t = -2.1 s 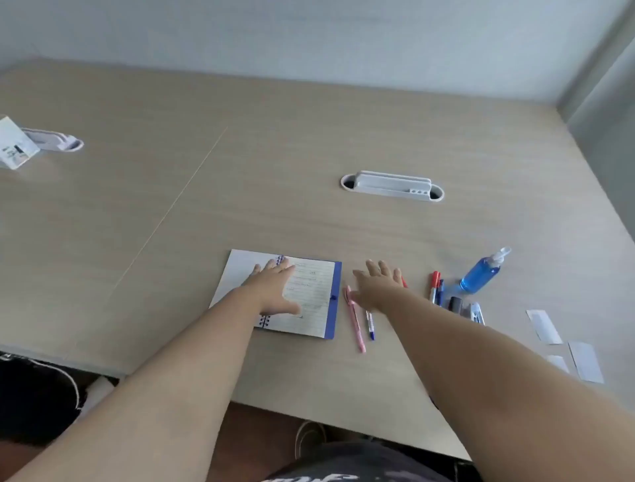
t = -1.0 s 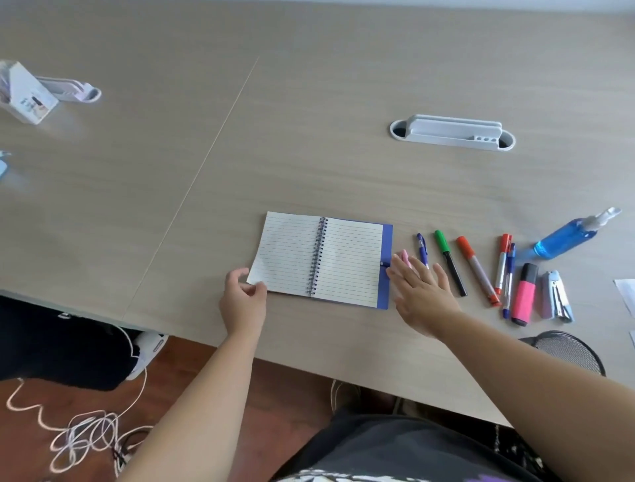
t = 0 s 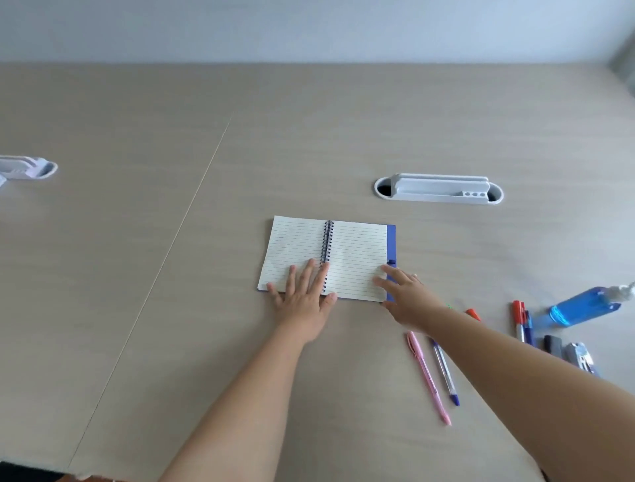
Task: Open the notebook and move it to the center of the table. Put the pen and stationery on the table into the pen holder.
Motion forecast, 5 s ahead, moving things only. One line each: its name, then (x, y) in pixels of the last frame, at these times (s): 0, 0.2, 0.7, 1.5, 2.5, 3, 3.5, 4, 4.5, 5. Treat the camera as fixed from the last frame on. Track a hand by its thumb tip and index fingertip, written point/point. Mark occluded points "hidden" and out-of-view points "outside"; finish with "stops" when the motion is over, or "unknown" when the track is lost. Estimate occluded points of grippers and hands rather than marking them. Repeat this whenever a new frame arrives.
blue spiral notebook: (327, 257) (331, 238) (332, 231) stops
pink pen: (428, 378) (428, 378) (428, 378) (425, 370) outside stops
blue ballpoint pen: (444, 371) (444, 371) (444, 371) (538, 342) outside stops
green-capped marker: (470, 348) (470, 348) (470, 348) (470, 348) (470, 348) (465, 341) (597, 434) outside stops
orange-capped marker: (473, 314) (473, 314) (473, 314) (473, 314) (473, 314) (498, 350) outside outside stops
red-capped white pen: (519, 320) (519, 320) (519, 320) (519, 320) (519, 320) (519, 320) (519, 320) (519, 320) (502, 331) (612, 429)
blue ballpoint pen: (529, 329) (529, 329) (529, 329) (529, 329) (529, 329) (529, 329) (529, 329) (529, 329) (518, 349) (521, 335)
left hand: (333, 289)/(324, 261) (336, 266)/(327, 240) (344, 268)/(336, 239) (404, 362)/(406, 359) (524, 377)/(516, 367) (478, 355)/(461, 358) outside outside/(611, 392) (513, 349)/(506, 337) (610, 448)/(602, 421)
right hand: (383, 298)/(374, 274) (387, 276)/(376, 254) (412, 275)/(406, 245) (523, 344)/(529, 343) outside/(631, 370) (506, 361)/(507, 340) (621, 352)/(613, 328) outside (541, 354)/(577, 365) (540, 343)/(556, 350)

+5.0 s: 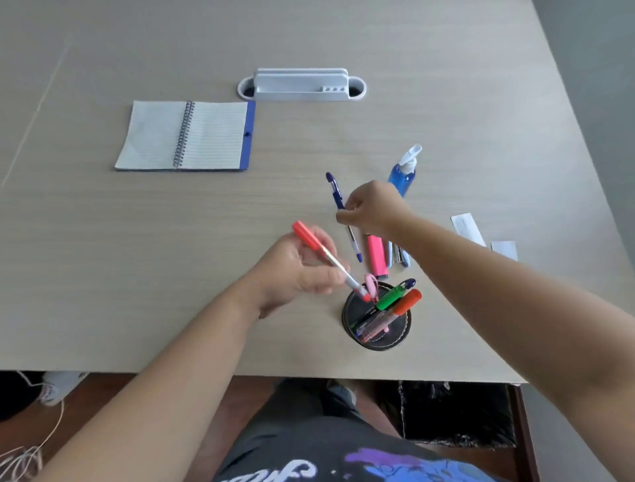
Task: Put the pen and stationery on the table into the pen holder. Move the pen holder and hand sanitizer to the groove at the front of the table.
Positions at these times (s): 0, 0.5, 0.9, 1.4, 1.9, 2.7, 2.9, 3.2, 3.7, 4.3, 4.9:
pink pen: (373, 288) (373, 288) (373, 288) (373, 288) (373, 288) (373, 288) (373, 288) (373, 288) (328, 229) (271, 102) (260, 55)
blue ballpoint pen: (408, 284) (408, 284) (408, 284) (408, 284) (408, 284) (408, 284) (408, 284) (408, 284) (350, 226) (285, 93) (274, 46)
green-capped marker: (382, 305) (382, 305) (382, 305) (382, 305) (382, 305) (382, 305) (382, 305) (382, 305) (344, 245) (289, 108) (274, 66)
orange-capped marker: (391, 315) (391, 315) (391, 315) (391, 315) (391, 315) (391, 315) (391, 315) (391, 315) (357, 240) (292, 94) (280, 56)
red-capped white pen: (331, 260) (388, 311) (388, 311) (388, 311) (388, 311) (388, 311) (388, 311) (388, 311) (336, 241) (276, 106) (264, 59)
blue ballpoint pen: (344, 217) (398, 303) (400, 324) (400, 324) (400, 324) (400, 324) (400, 324) (400, 324) (355, 255) (301, 115) (285, 75)
pink highlighter: (376, 253) (376, 253) (373, 255) (350, 252) (312, 243) (360, 316) (368, 317) (365, 322) (326, 267) (285, 137) (270, 96)
light blue stapler: (398, 255) (398, 255) (392, 250) (437, 253) (452, 297) (408, 333) (409, 329) (412, 329) (362, 263) (315, 112) (298, 71)
black mesh pen holder: (376, 316) (376, 316) (376, 316) (376, 316) (376, 316) (376, 316) (376, 316) (376, 316) (336, 271) (294, 153) (278, 112)
left hand: (341, 279)/(332, 257) (354, 230)/(350, 240) (379, 254)/(381, 215) (342, 234)/(367, 225) (305, 260)/(299, 247) (368, 324)/(371, 312) (370, 338)/(384, 320) (367, 364)/(367, 281) (349, 295)/(327, 222) (293, 159)/(275, 102) (271, 111)/(262, 53)
right hand: (342, 216)/(354, 221) (411, 299)/(399, 280) (389, 237)/(400, 223) (424, 247)/(425, 229) (458, 277)/(459, 259) (410, 333)/(409, 312) (410, 333)/(412, 305) (417, 340)/(431, 314) (364, 273)/(368, 251) (306, 114)/(310, 92) (290, 76)/(296, 46)

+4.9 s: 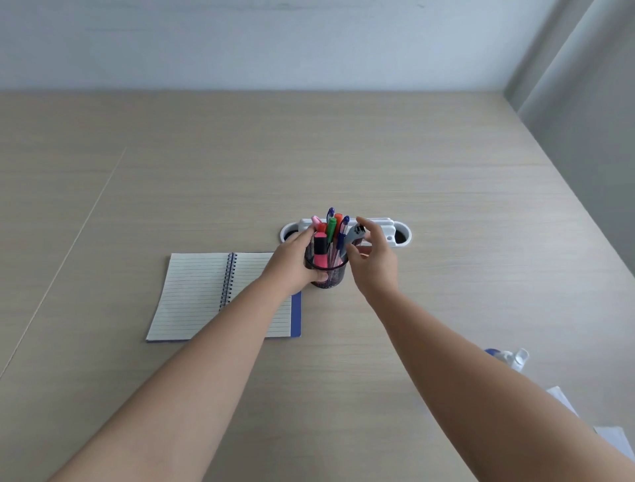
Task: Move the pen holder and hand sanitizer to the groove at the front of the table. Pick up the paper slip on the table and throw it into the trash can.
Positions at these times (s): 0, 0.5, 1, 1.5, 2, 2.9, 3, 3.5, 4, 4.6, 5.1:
blue hand sanitizer bottle: (504, 358) (504, 358) (485, 361) (394, 250) (383, 247) (392, 255) (392, 255) (392, 255) (392, 255) hidden hidden
white paper slip: (562, 399) (562, 399) (562, 399) hidden hidden (560, 406) (560, 408) (586, 444) outside outside outside
white paper slip: (615, 440) (615, 440) (615, 440) hidden hidden (613, 449) (610, 447) outside outside outside outside
left hand: (328, 276)/(318, 219) (353, 334)/(332, 297) (359, 343)/(342, 308) (360, 344)/(341, 308) (361, 344)/(343, 307) (607, 441)/(553, 384) (603, 445)/(551, 384) outside/(596, 428) outside/(580, 463) outside outside
right hand: (352, 247)/(357, 218) (413, 377)/(411, 373) (461, 362)/(483, 353) (380, 261)/(393, 246) (373, 267)/(394, 239) outside/(625, 423) outside/(615, 420) outside outside outside outside

